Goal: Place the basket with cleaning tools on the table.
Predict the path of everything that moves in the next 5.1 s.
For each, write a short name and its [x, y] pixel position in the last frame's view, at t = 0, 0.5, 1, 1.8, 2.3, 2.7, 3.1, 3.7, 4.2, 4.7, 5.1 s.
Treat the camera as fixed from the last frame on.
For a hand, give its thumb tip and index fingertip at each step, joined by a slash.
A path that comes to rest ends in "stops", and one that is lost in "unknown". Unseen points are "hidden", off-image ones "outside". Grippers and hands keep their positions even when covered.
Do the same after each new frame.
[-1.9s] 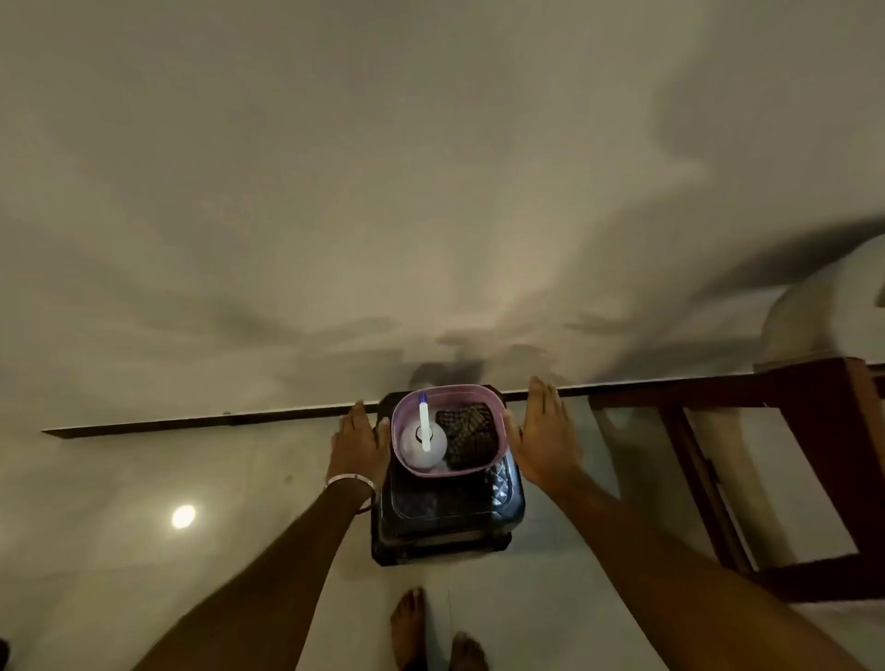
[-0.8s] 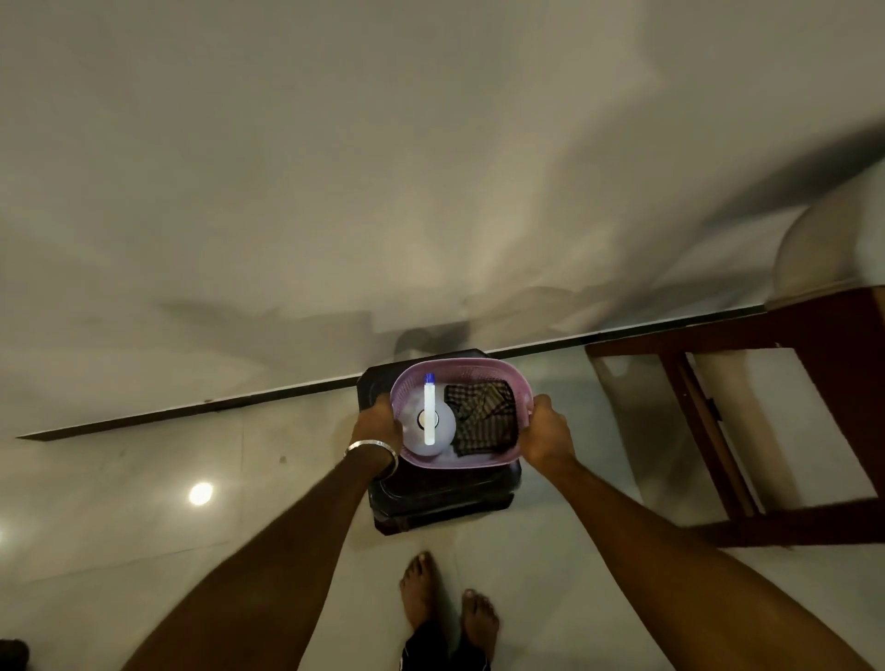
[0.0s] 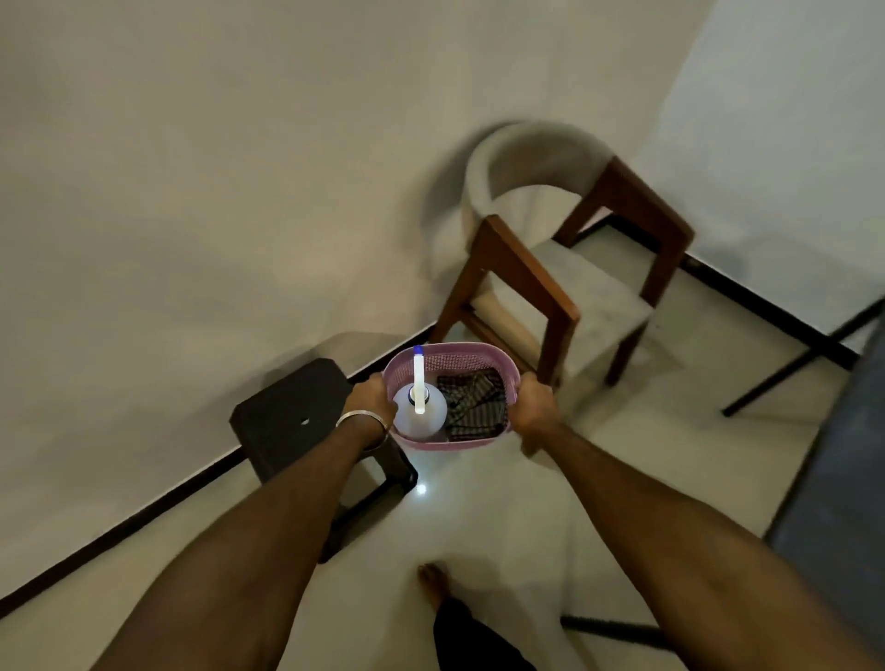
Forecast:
pink plastic basket: [451, 396] [724, 507] outside outside outside outside outside outside outside outside outside
white spray bottle with blue nozzle: [419, 398] [689, 491] outside outside outside outside outside outside outside outside outside
brown checkered rag: [474, 404] [760, 538] outside outside outside outside outside outside outside outside outside
left hand: [391, 398]/[385, 388] [648, 476]/[635, 458] outside outside outside outside outside outside outside outside outside
right hand: [505, 403]/[515, 390] [816, 561]/[834, 551] outside outside outside outside outside outside outside outside outside

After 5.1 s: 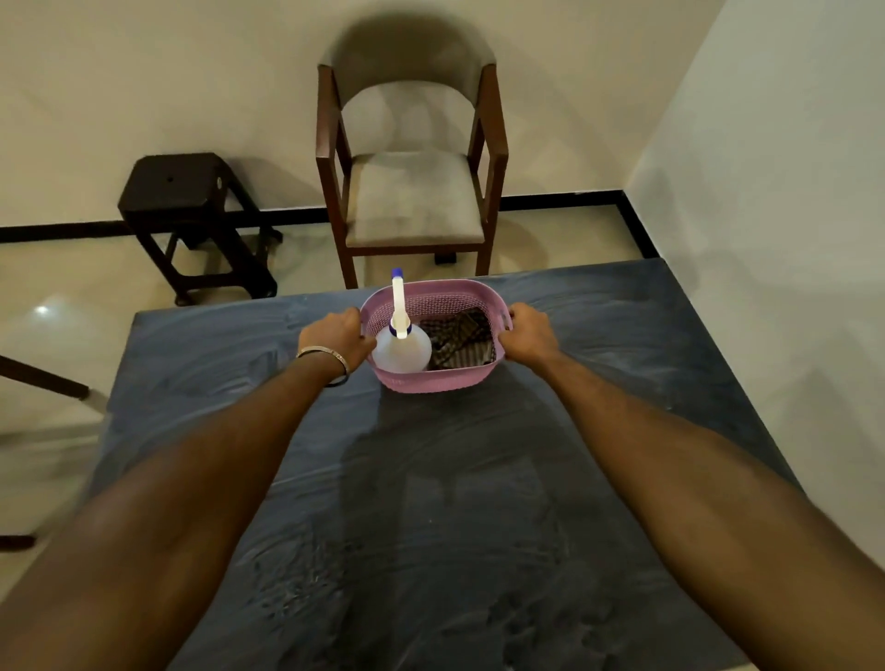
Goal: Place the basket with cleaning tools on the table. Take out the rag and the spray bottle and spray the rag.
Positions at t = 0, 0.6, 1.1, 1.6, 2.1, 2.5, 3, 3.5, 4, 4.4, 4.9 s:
white spray bottle with blue nozzle: [401, 331] [400, 332] [405, 333] [407, 335] [403, 318] [432, 340] [528, 535] [522, 558] [482, 555] [500, 550] [495, 586]
brown checkered rag: [459, 339] [455, 335] [451, 344] [454, 345] [490, 306] [546, 337] [583, 376] [592, 374] [580, 387] [568, 406] [568, 400]
left hand: [376, 330]/[356, 324] [376, 331]/[358, 323] [413, 334]/[399, 304] [417, 327]/[390, 285] [412, 299]/[402, 279] [451, 300]/[449, 268] [572, 474]/[566, 473] [568, 496]/[567, 504] [526, 493]/[521, 496] [544, 485]/[545, 489] [543, 530]/[546, 534]
right hand: [493, 328]/[499, 324] [487, 325]/[491, 318] [453, 332]/[445, 311] [450, 336]/[447, 317] [485, 301]/[490, 293] [556, 327]/[535, 328] [595, 365]/[568, 371] [608, 362]/[581, 364] [599, 372]/[567, 375] [585, 391]/[554, 394] [588, 383]/[557, 385]

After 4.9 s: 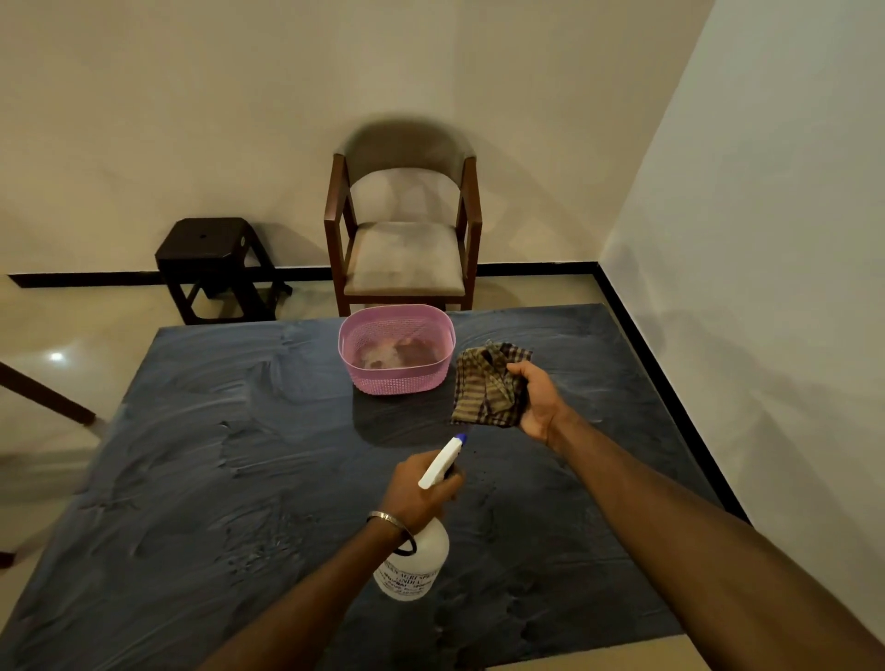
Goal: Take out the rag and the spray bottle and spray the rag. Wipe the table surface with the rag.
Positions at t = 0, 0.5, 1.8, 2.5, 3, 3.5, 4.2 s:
white spray bottle with blue nozzle: [420, 526] [404, 515] [378, 326] [381, 341] stops
brown checkered rag: [491, 385] [486, 388] [450, 363] [448, 365] [442, 376] [424, 445] [308, 518]
left hand: [459, 475]/[461, 477] [431, 457]/[435, 463] [392, 291]/[386, 286] [397, 319]/[381, 306] [366, 352]/[345, 313] [323, 452]/[299, 414] [171, 541]/[148, 504]
right hand: [505, 370]/[482, 373] [503, 373]/[480, 375] [458, 355]/[443, 356] [455, 357]/[442, 355] [451, 368]/[434, 367] [429, 440]/[416, 438] [309, 510]/[302, 505]

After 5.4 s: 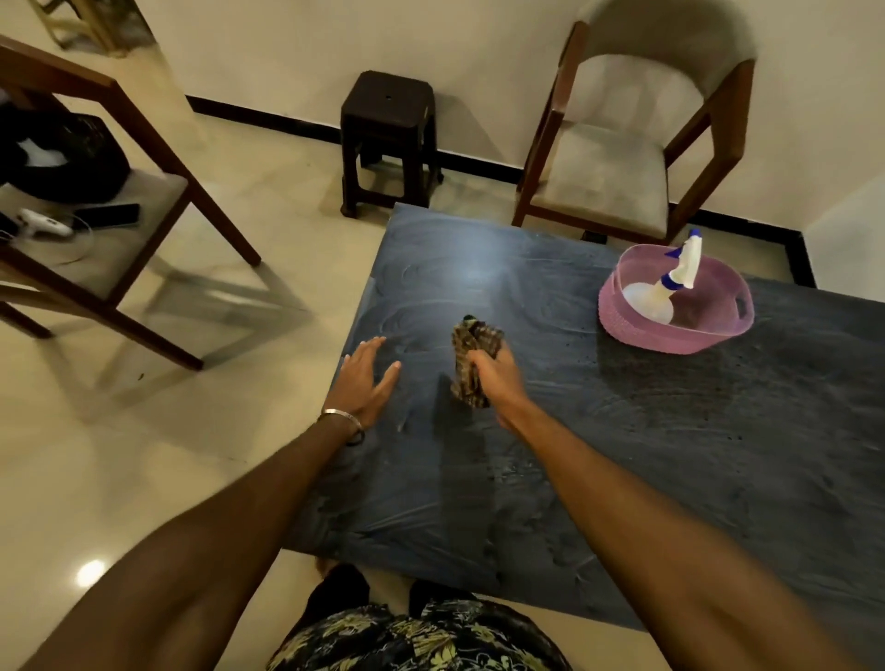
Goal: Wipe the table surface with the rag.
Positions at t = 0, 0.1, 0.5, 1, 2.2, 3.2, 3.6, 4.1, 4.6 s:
brown checkered rag: [473, 361] [433, 345] [379, 413] [323, 507] [297, 519] [367, 322] [403, 215] [387, 268] [460, 230]
left hand: [395, 364]/[380, 338] [374, 359]/[362, 340] [326, 393]/[327, 370] [315, 414]/[317, 385] [319, 416]/[320, 389] [347, 275]/[348, 264] [372, 210]/[373, 203] [379, 208]/[379, 201] [386, 212]/[384, 203]
right hand: [471, 351]/[467, 342] [434, 358]/[431, 331] [359, 442]/[362, 394] [298, 546]/[303, 491] [269, 558]/[272, 503] [345, 344]/[347, 310] [383, 227]/[387, 204] [369, 284]/[371, 258] [446, 239]/[455, 213]

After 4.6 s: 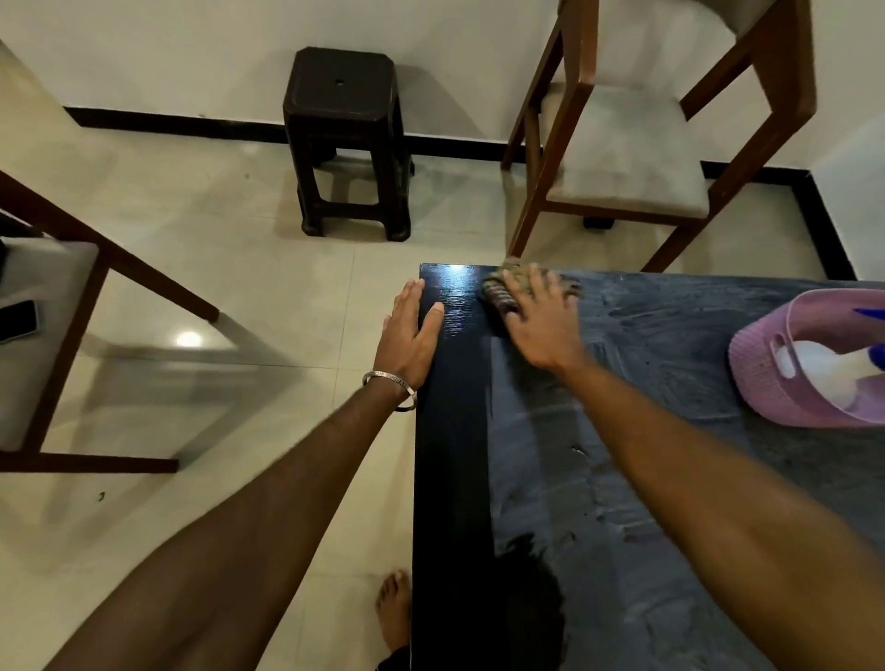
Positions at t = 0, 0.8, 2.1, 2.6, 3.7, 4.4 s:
brown checkered rag: [528, 293] [665, 388] [705, 603] outside outside outside
left hand: [435, 304]/[419, 279] [450, 369]/[432, 335] [491, 536]/[464, 476] [521, 647]/[490, 575] outside outside
right hand: [510, 309]/[514, 268] [640, 400]/[656, 362] [670, 630]/[691, 568] outside outside outside

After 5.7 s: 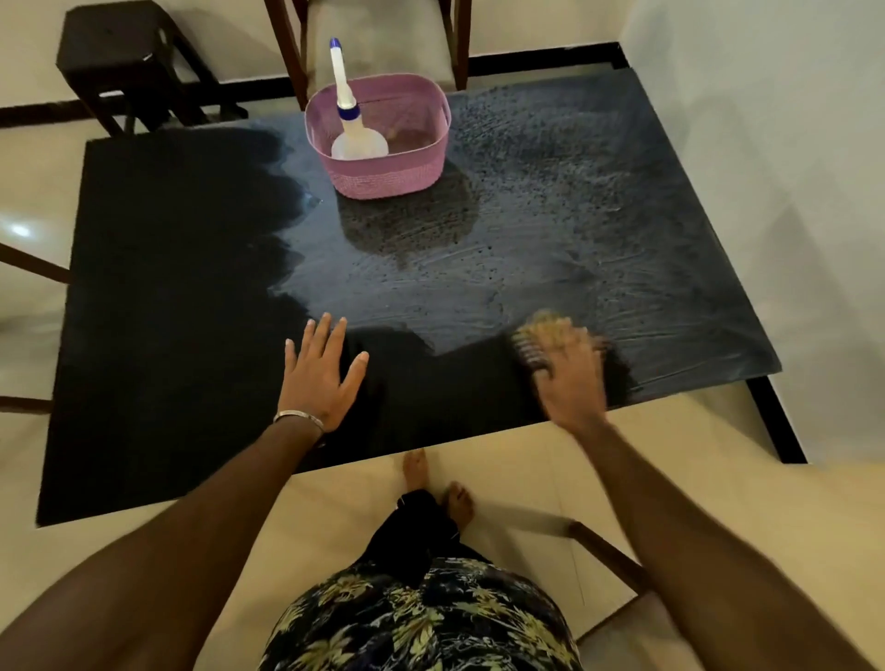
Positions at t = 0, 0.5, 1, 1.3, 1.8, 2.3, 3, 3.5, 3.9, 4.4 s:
brown checkered rag: [557, 346] [422, 356] [617, 314] [404, 313] [604, 295] [544, 371] [640, 377] [671, 351] [713, 260] [724, 289]
left hand: [359, 352]/[339, 318] [393, 334]/[373, 301] [405, 305]/[385, 273] [391, 282]/[367, 254] [415, 289]/[392, 261] [551, 275]/[519, 250] [630, 272]/[599, 244] [643, 272]/[615, 243] [626, 251]/[596, 224] [638, 249]/[611, 221]
right hand: [539, 374]/[544, 328] [394, 392]/[391, 345] [584, 322]/[608, 293] [364, 347]/[372, 302] [590, 318]/[594, 278] [552, 413]/[520, 372] [643, 419]/[618, 372] [653, 376]/[646, 336] [685, 279]/[695, 248] [705, 307]/[703, 277]

